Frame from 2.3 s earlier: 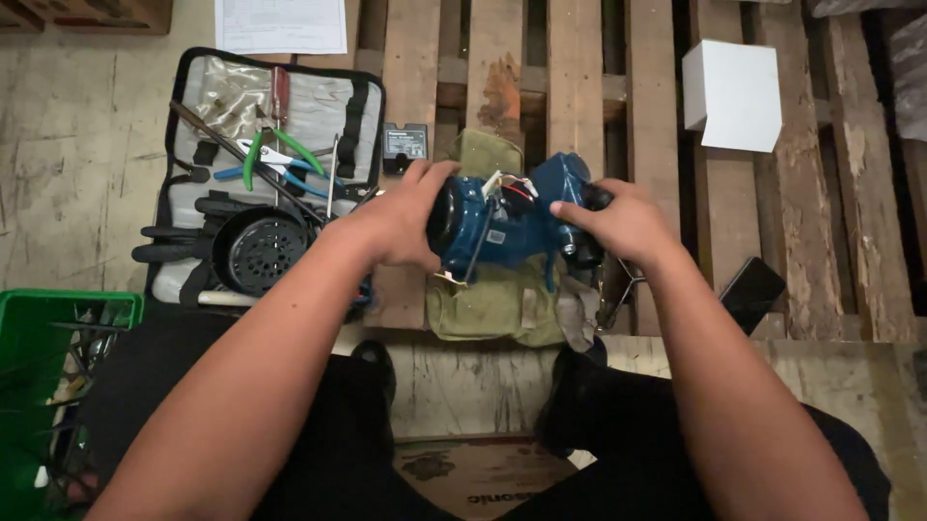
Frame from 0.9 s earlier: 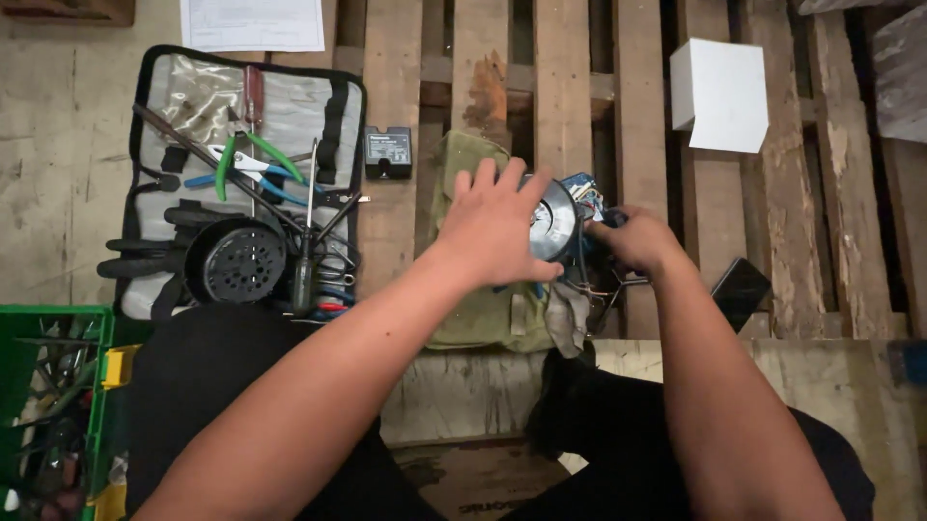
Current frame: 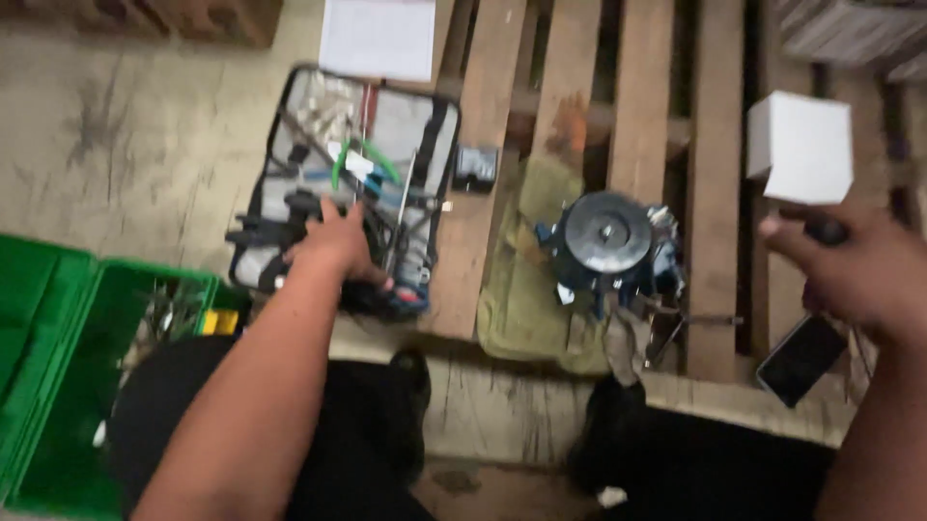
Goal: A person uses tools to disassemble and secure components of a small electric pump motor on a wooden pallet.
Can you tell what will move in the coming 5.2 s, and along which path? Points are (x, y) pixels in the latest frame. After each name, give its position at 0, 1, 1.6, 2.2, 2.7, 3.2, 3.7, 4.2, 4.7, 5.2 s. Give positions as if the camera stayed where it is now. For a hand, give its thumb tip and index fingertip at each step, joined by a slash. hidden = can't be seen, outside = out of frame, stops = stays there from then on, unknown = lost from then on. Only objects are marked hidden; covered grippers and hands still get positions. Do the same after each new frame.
blue electric pump motor: (611, 253) (611, 253) (611, 253) (611, 253) (660, 243) (657, 245) (658, 244) (655, 246) (649, 245) (663, 246)
black perforated round fan cover: (362, 249) (633, 305) (634, 227) (612, 219) (634, 224) (632, 226) (636, 226) (637, 226) (622, 225) (647, 225)
black-handled screwdriver: (831, 246) (686, 342) (724, 277) (836, 210) (814, 216) (800, 214) (778, 218) (725, 227) (786, 228) (822, 212)
left hand: (390, 285)/(356, 202) (630, 351)/(625, 169) (624, 267)/(613, 144) (596, 294)/(628, 174) (639, 297)/(640, 179) (640, 293)/(634, 180) (642, 289)/(635, 181) (640, 302)/(634, 180) (610, 236)/(598, 176) (656, 265)/(651, 200)
right hand: (765, 219)/(779, 226) (674, 287)/(639, 282) (675, 246)/(678, 199) (790, 177)/(792, 162) (773, 197)/(770, 180) (761, 197)/(761, 178) (746, 205)/(745, 189) (701, 225)/(695, 212) (786, 159)/(768, 187) (888, 178)/(909, 183)

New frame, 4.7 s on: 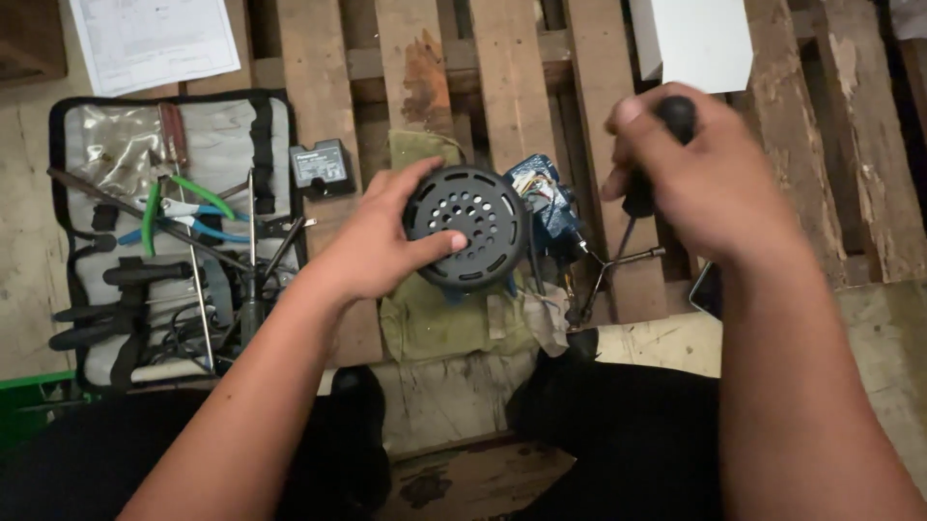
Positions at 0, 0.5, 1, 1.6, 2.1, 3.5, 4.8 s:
blue electric pump motor: (521, 224) (533, 225) (546, 219) (547, 210) (544, 211) stops
black perforated round fan cover: (466, 226) (487, 224) stops
black-handled screwdriver: (645, 188) (693, 145) (640, 142) (629, 144) (628, 130) (628, 125) (628, 139)
left hand: (463, 238)/(439, 158) (522, 259)/(501, 176) stops
right hand: (622, 103)/(617, 136) (756, 87)/(782, 86) (682, 94)/(691, 91) (670, 103)/(674, 99) (667, 89)/(677, 71) (667, 97)/(665, 62) (646, 99)/(675, 116)

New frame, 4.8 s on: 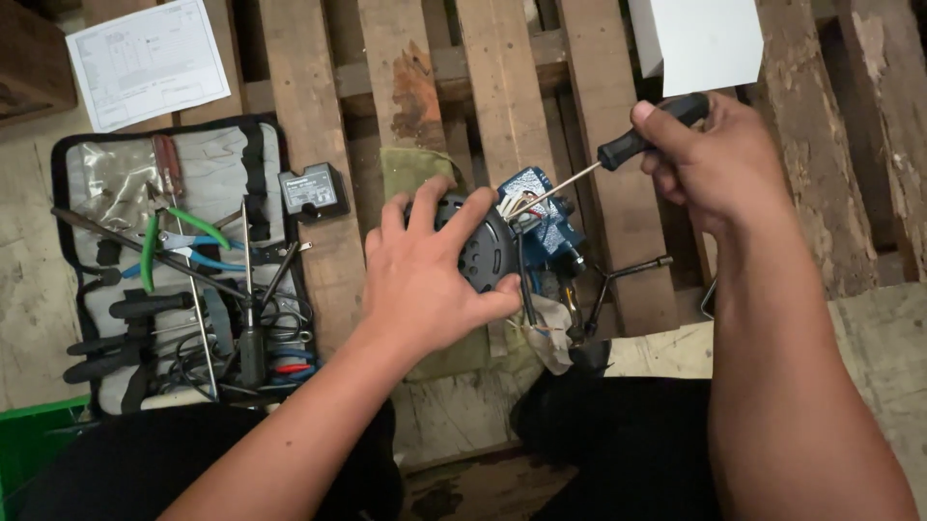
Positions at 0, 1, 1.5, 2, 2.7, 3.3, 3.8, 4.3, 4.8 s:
blue electric pump motor: (524, 234) (520, 247) (495, 276) (483, 292) stops
black perforated round fan cover: (474, 242) (469, 245) (449, 253) (443, 262) stops
black-handled screwdriver: (620, 151) (691, 108) (546, 501) (479, 417) (469, 434) (458, 443) (452, 435) (452, 438) (467, 430)
left hand: (511, 284)/(492, 201) (511, 273)/(488, 185) (454, 266)/(421, 173) (450, 292)/(408, 189) (460, 300)/(409, 193) stops
right hand: (636, 108)/(670, 124) (748, 61)/(754, 78) outside (470, 424)/(473, 454) (470, 424)/(451, 444) (465, 439)/(444, 436) (464, 428)/(433, 432) (462, 428)/(433, 431) (477, 427)/(445, 429)

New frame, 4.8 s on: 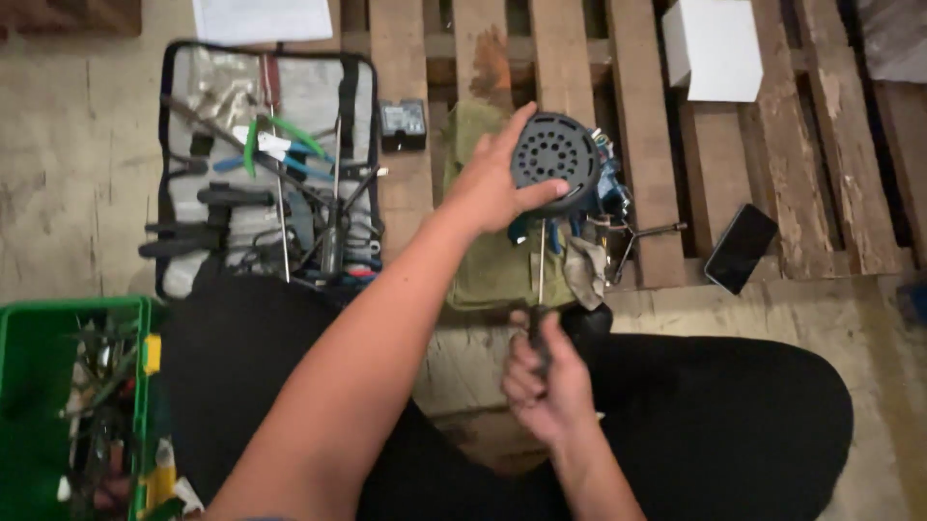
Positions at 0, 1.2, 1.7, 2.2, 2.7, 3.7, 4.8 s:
blue electric pump motor: (582, 185) (573, 185) (543, 191) (536, 178) (530, 158) (523, 154) (521, 153)
black perforated round fan cover: (553, 161) (545, 160) (539, 164) (542, 163) (529, 160) (522, 157) (520, 157)
black-handled screwdriver: (539, 318) (535, 324) (710, 258) outside (439, 50) (431, 75) (430, 68)
left hand: (565, 186)/(531, 105) (556, 185)/(516, 104) (509, 156)/(496, 152) (512, 162)/(501, 156) (506, 161)/(494, 147) (493, 155)/(498, 145) (493, 156)/(496, 142)
right hand: (549, 315)/(519, 319) (548, 307)/(515, 320) (681, 292)/(715, 233) outside (404, 13)/outside (393, 50)/(382, 35) (392, 38)/(383, 29)

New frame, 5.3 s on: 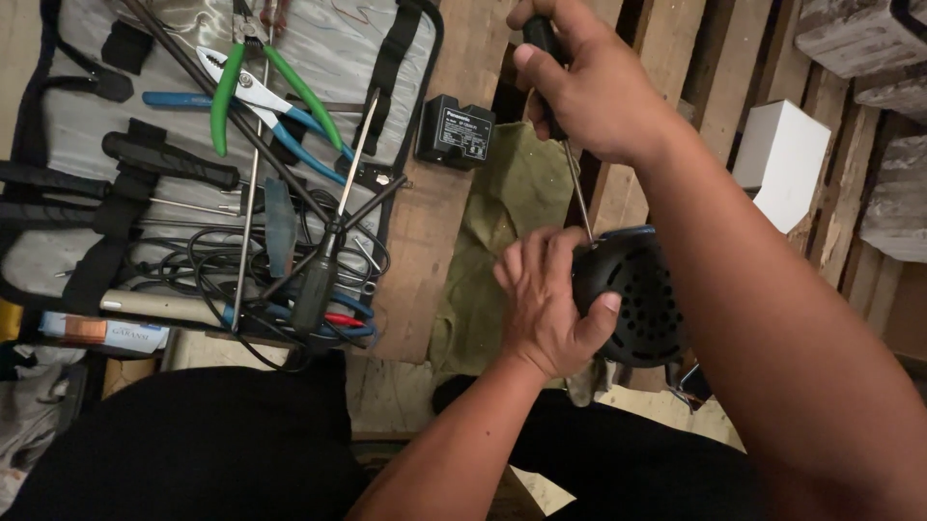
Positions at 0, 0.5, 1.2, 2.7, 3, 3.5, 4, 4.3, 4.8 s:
blue electric pump motor: (637, 295) (632, 294) (629, 296) (632, 301) (629, 296) (622, 315) (612, 321) (617, 308) (609, 317)
black perforated round fan cover: (633, 298) (629, 298) (629, 300) (634, 302) (629, 299) (619, 304) (608, 307) (615, 301) (605, 306)
black-handled screwdriver: (556, 119) (551, 124) (538, 137) (542, 137) (523, 138) (534, 143) (514, 92) (513, 146) (502, 109)
right hand: (523, 53)/(517, 31) (508, 63)/(502, 38) (487, 57)/(481, 56) (485, 73)/(499, 65) (451, 75)/(461, 84) (467, 86)/(481, 73) (486, 72)/(503, 57) (441, 92)/(469, 120) (457, 90)/(485, 88)

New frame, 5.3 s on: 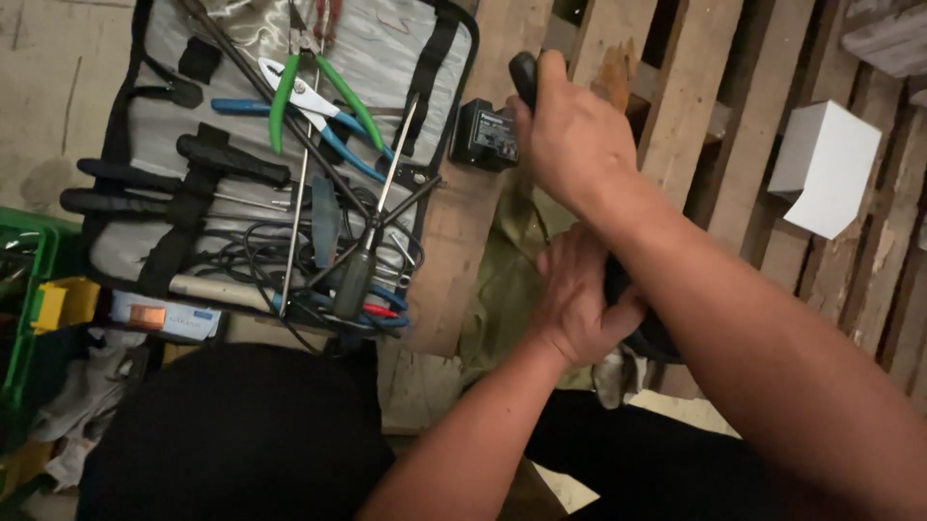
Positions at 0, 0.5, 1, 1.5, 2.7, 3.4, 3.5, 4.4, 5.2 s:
blue electric pump motor: (643, 316) (671, 307) (736, 326) (735, 322) (739, 324) (724, 317) (705, 316) (605, 301) (634, 320)
black perforated round fan cover: (640, 308) (659, 293) (686, 297) (672, 297) (672, 302) (653, 298) (625, 299) (499, 265) (504, 263)
black-handled screwdriver: (543, 113) (726, 257) (854, 358) (728, 310) (724, 312) (749, 327) (758, 332) (754, 342) (754, 342)
left hand: (642, 292)/(619, 234) (626, 281)/(612, 234) (673, 385)/(735, 240) (664, 371)/(733, 245) (679, 379)/(737, 251) (662, 371)/(709, 247) (633, 374)/(682, 245) (540, 223)/(530, 198) (516, 180)/(506, 141)
right hand: (511, 103)/(544, 90) (790, 63)/(793, 88) (844, 354)/(830, 343) (709, 291)/(729, 277) (715, 288)/(743, 290) (743, 265)/(732, 273) (743, 263)/(726, 262) (667, 325)/(684, 314) (668, 344)/(702, 319)

